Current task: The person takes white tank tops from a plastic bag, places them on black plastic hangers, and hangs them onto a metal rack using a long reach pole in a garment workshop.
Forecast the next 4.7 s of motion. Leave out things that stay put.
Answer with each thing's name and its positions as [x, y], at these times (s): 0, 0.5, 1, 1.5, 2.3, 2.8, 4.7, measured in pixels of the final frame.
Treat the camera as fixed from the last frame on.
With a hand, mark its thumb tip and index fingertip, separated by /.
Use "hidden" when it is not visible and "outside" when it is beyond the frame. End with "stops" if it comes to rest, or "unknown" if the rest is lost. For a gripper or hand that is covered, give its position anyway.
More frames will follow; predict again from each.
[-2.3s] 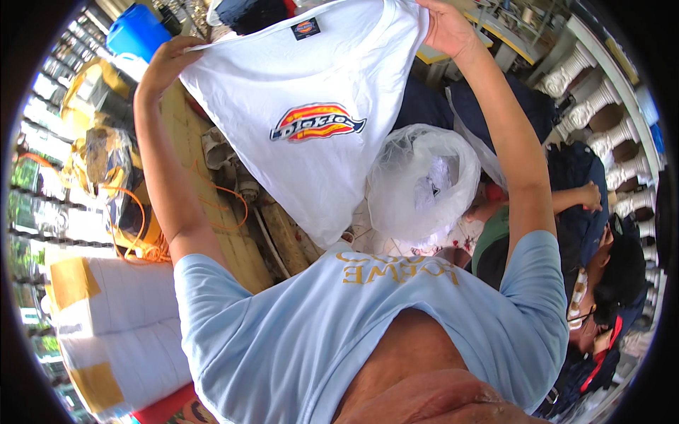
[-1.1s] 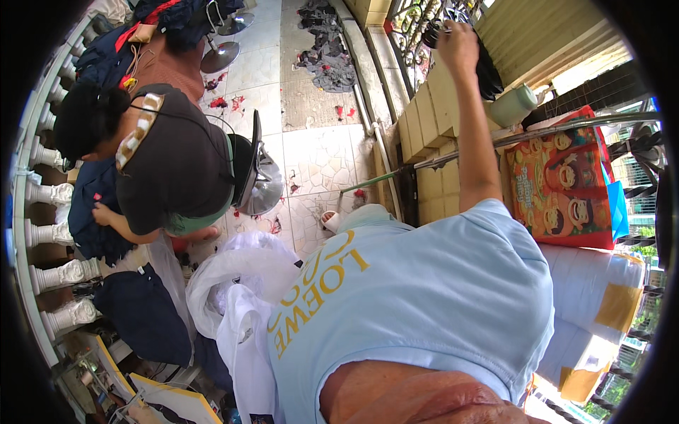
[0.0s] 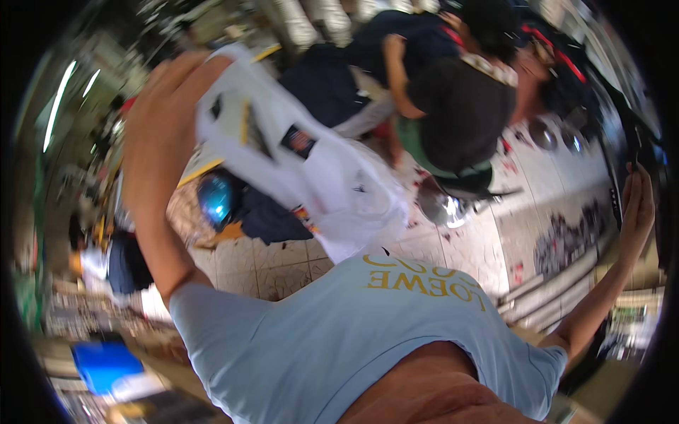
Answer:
white tank top with Dickies logo: [313, 180] [256, 188] [283, 203] [271, 232] [211, 242] [205, 234] hidden
black plastic hanger: [626, 132] [276, 21] [266, 36] [191, 137] [103, 151] [101, 144] hidden
left hand: [185, 101]/[217, 60] [123, 82]/[148, 45] [138, 49]/[121, 49] [128, 180]/[119, 175] [67, 206]/[66, 191] [44, 223]/[42, 210] unknown
right hand: [637, 177]/[634, 162] outside [328, 160]/[305, 137] [288, 79]/[278, 75] [123, 93]/[114, 84] [102, 51]/[97, 37] [502, 312]/[502, 313]

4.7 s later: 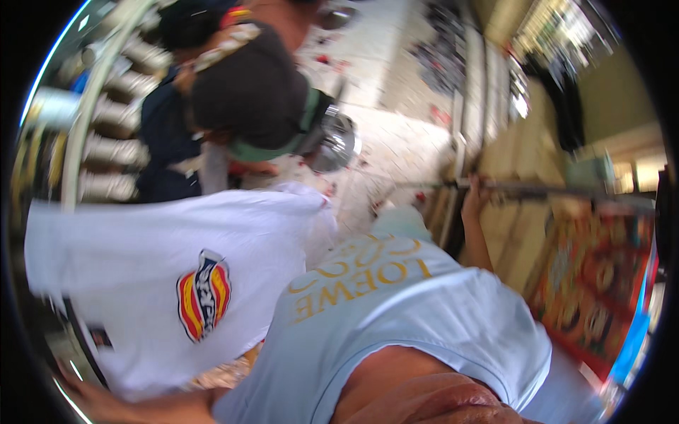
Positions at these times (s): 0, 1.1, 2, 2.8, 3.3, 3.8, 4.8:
white tank top with Dickies logo: hidden [118, 335] [150, 399] outside hidden hidden hidden
long metal reach pole with green handle: [509, 190] [120, 314] [158, 349] [112, 377] [102, 387] [87, 392] hidden
right hand: [472, 175]/[474, 174] [267, 237]/[263, 241] [273, 247]/[284, 251] [159, 341]/[162, 350] [212, 316]/[191, 318] [196, 324]/[201, 321] [86, 411]/[91, 412]

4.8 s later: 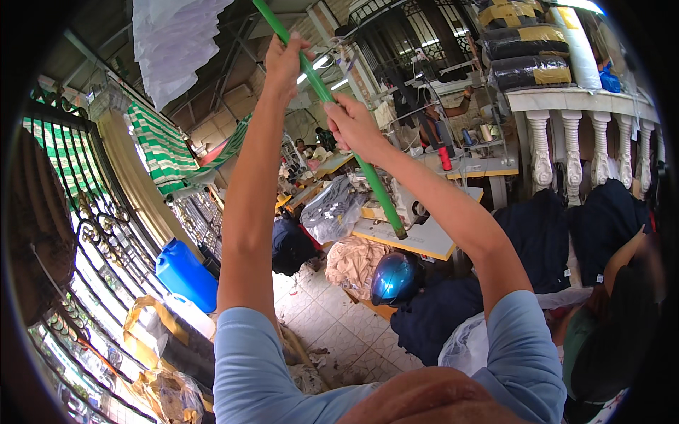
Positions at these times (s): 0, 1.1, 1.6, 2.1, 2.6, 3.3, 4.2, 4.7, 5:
long metal reach pole with green handle: [316, 85] [321, 77] [334, 79] [356, 114] outside hidden hidden hidden hidden
left hand: [300, 34]/[296, 35] [303, 24]/[289, 10] [303, 29]/[289, 11] [294, 3]/[298, 8] unknown
right hand: [326, 106]/[325, 113] [321, 75]/[319, 82] [313, 47]/[310, 54] [357, 121]/[352, 121] [526, 360]/[539, 336] unknown

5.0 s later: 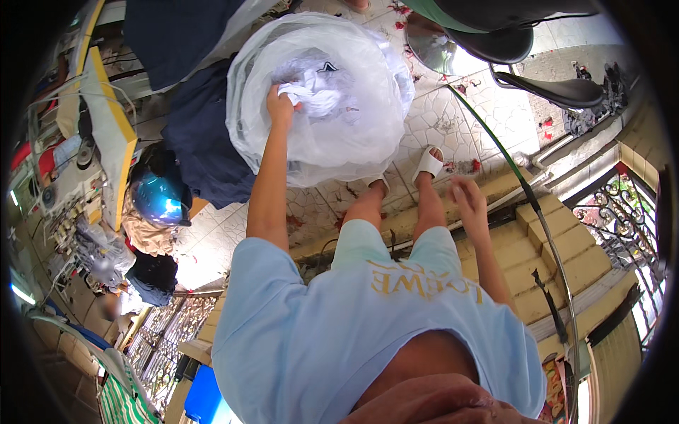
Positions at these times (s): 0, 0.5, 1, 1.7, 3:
white tank top with Dickies logo: [306, 95] [212, 141] outside outside hidden
left hand: [284, 92]/[287, 84] [89, 154]/[97, 124] unknown
right hand: [455, 188]/[452, 180] [295, 105]/[280, 72] unknown

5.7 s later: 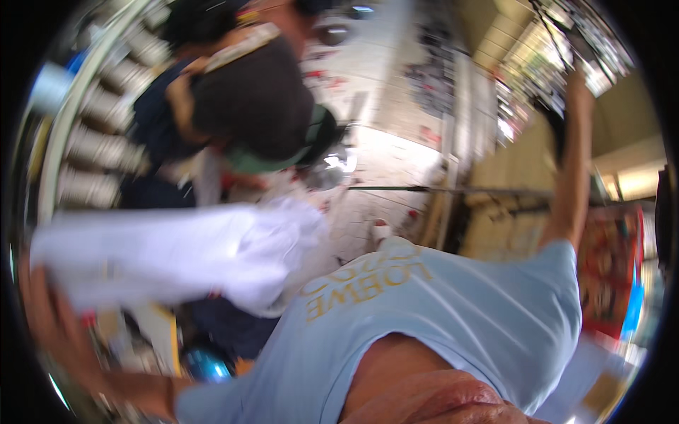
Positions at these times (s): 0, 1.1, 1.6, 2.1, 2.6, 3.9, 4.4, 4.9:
white tank top with Dickies logo: hidden [199, 259] [218, 275] [205, 300] [209, 302] [218, 284] [208, 275] [215, 253]
black plastic hanger: [573, 37] [118, 189] [132, 210] [118, 256] [129, 251] [149, 226] [137, 219] [140, 170]
right hand: [579, 77]/[582, 69] [212, 161]/[192, 134] [250, 135]/[240, 133] [171, 207]/[134, 180] [171, 160]/[170, 154] [170, 175]/[167, 165] [143, 162]/[127, 145] [232, 72]/[208, 61]

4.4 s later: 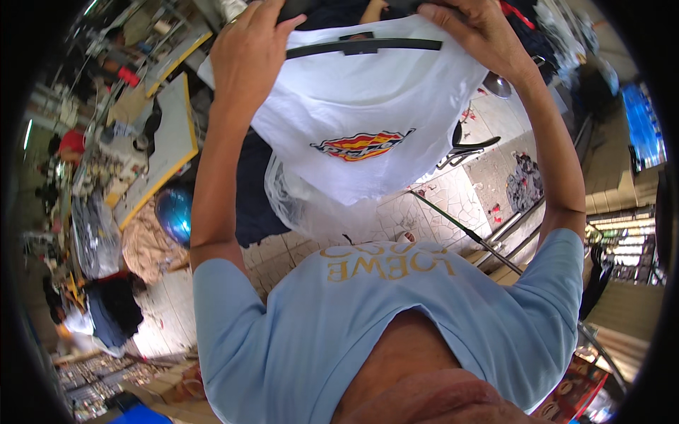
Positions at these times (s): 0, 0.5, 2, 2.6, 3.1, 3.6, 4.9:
long metal reach pole with green handle: [504, 260] [504, 260] [504, 260] [504, 260] [504, 260] [504, 260] outside
white tank top with Dickies logo: [361, 127] [383, 120] [491, 164] [491, 165] [484, 148] [465, 136] [208, 4]
black plastic hanger: [363, 32] [407, 16] [506, 82] [516, 24] outside outside hidden
left hand: [297, 17]/outside [305, 19]/outside [487, 43]/[481, 24] outside outside outside unknown
right hand: [432, 17]/outside [510, 51]/[501, 29] [592, 141]/[593, 122] [508, 223]/[518, 215] [484, 258]/[495, 245] [538, 290]/[544, 298] [432, 156]/[418, 147]

